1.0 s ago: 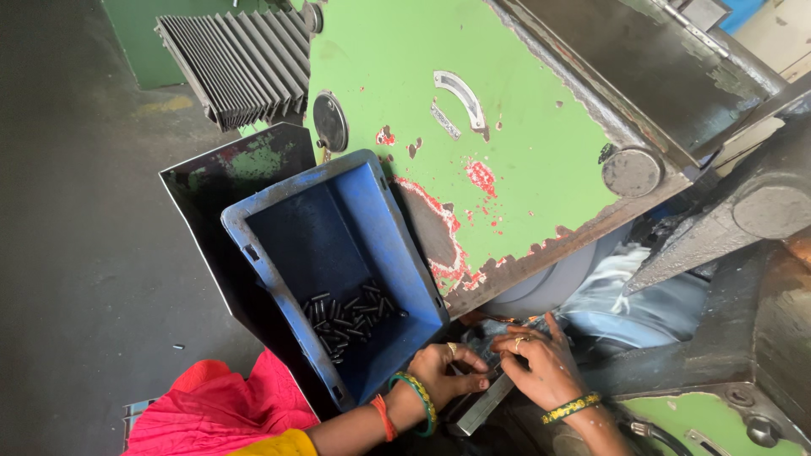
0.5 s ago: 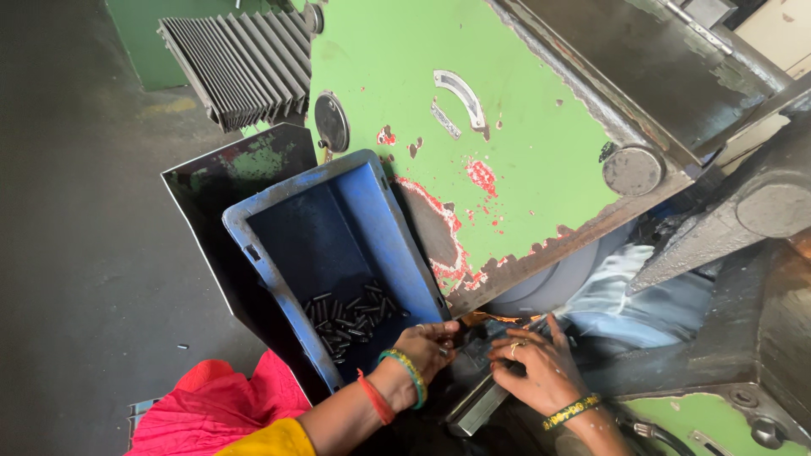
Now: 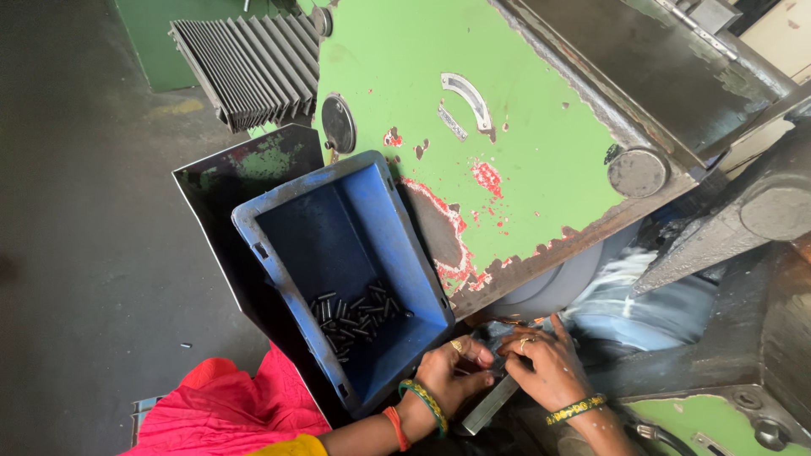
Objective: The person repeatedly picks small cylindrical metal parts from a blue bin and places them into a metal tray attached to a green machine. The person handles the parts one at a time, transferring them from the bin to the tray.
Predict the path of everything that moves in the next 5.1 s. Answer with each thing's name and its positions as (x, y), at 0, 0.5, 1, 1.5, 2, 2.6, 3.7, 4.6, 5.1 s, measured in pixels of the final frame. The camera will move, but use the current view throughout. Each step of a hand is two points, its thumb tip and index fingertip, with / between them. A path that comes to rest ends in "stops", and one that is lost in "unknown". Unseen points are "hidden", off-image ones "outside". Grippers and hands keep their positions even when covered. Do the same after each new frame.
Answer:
handful of small metal cylinders: hidden hidden hidden hidden hidden (382, 318) (408, 298) (470, 352) (477, 350)
left hand: (488, 377)/(486, 362) (465, 302)/(465, 298) (368, 349)/(374, 333) (369, 336)/(388, 316) (346, 350)/(388, 318) (373, 326)/(385, 318) (413, 298)/(407, 304) (489, 377)/(480, 363) (498, 363)/(491, 352)

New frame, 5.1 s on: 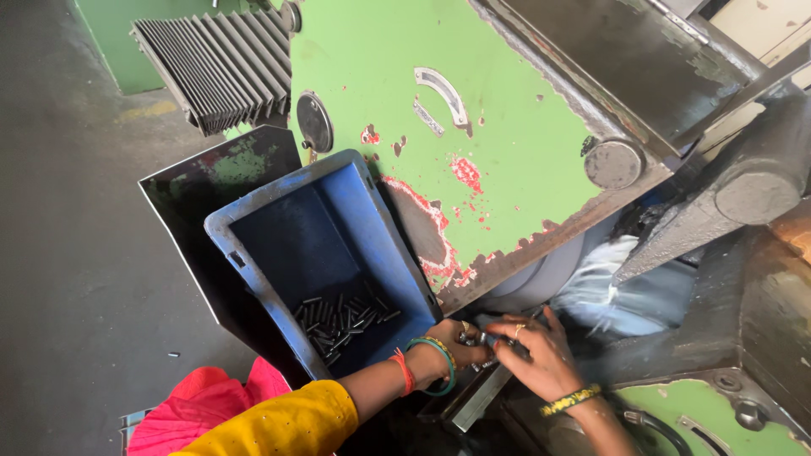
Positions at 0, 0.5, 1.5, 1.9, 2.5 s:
handful of small metal cylinders: (471, 347) (453, 339) (454, 348) (470, 359) (459, 358)
left hand: (492, 360)/(485, 349) (472, 343)/(466, 341) (462, 345)/(466, 328) (491, 378)/(478, 358) (464, 341)/(480, 351)
right hand: (498, 349)/(492, 334) (491, 367)/(488, 352) (504, 353)/(498, 345) (506, 350)/(499, 340) (499, 366)/(490, 351)

